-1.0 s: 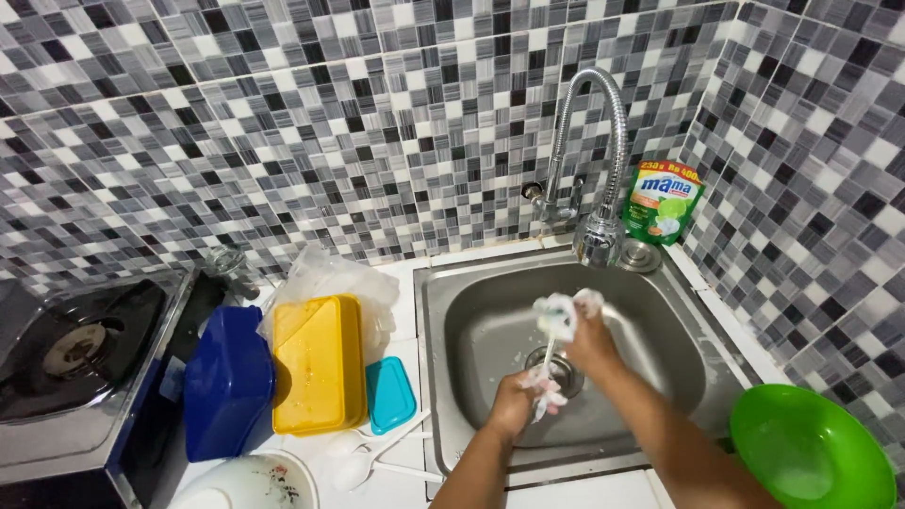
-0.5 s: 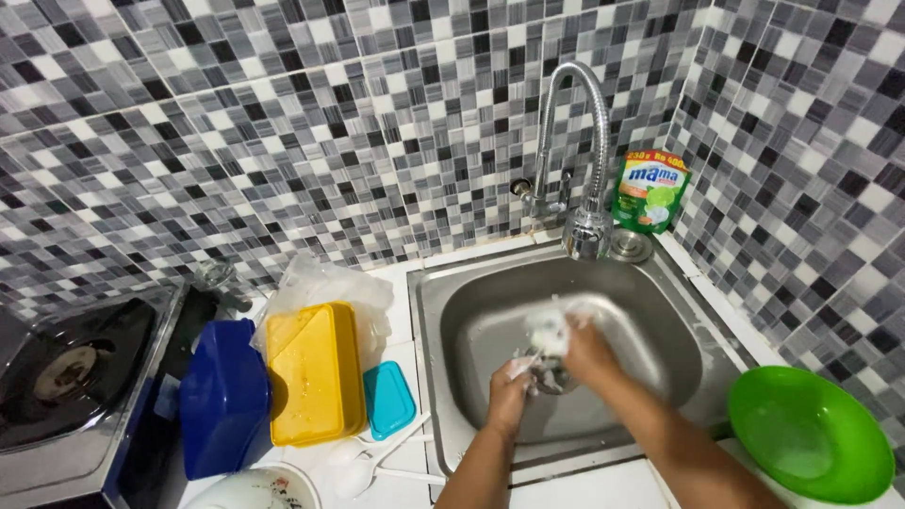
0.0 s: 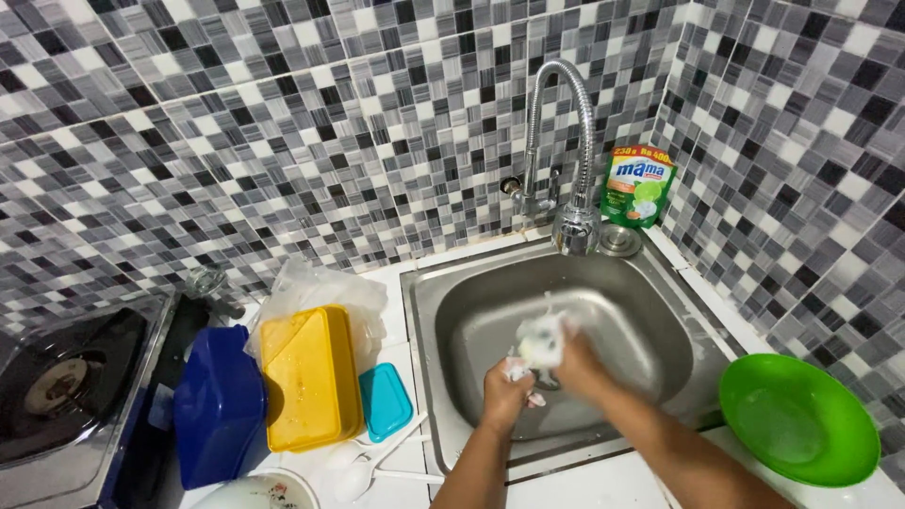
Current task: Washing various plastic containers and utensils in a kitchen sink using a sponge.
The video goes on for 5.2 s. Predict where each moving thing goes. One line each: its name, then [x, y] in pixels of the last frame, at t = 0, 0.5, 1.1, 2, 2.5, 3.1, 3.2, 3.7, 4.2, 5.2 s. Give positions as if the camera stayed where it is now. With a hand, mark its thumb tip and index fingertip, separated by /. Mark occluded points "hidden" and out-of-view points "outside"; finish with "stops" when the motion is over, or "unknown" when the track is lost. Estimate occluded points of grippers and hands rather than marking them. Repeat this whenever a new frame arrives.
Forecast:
green and yellow sponge: [540, 341] [698, 280] [695, 300] stops
metal spoon: [526, 368] [545, 342] [550, 367] [527, 370] [516, 373] [507, 382] [507, 382] [508, 380] [541, 341] [520, 339]
left hand: [531, 375]/[533, 364] [548, 383]/[546, 370] [546, 388]/[548, 384] [522, 382]/[529, 378] [542, 385]/[546, 380] [544, 384]/[541, 367] [549, 383]/[548, 370] [544, 393]/[544, 380] [535, 378]/[530, 378] [535, 368]/[532, 365]
right hand: [554, 346]/[560, 320] [675, 296]/[677, 294] [561, 256]/[567, 218] [551, 224]/[541, 225] [535, 336]/[532, 349] [522, 354]/[531, 374] [530, 346]/[537, 349] [529, 344]/[537, 351] [536, 364]/[537, 360] [526, 355]/[527, 349]

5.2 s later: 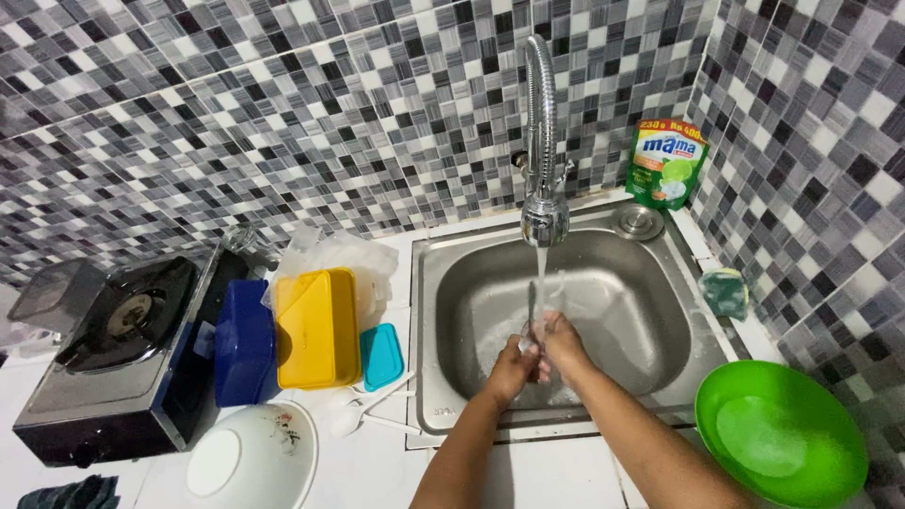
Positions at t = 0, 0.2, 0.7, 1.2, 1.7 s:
metal spoon: [530, 317] [549, 320] [518, 354] [536, 348] [553, 320]
left hand: [537, 347]/[536, 344] [540, 364]/[545, 358] [543, 378]/[545, 372] [551, 373]/[547, 368] [538, 357]/[540, 356]
right hand: [537, 333]/[539, 327] [531, 332]/[533, 345] [536, 322]/[530, 322] [547, 310]/[541, 315] [548, 321]/[546, 334]

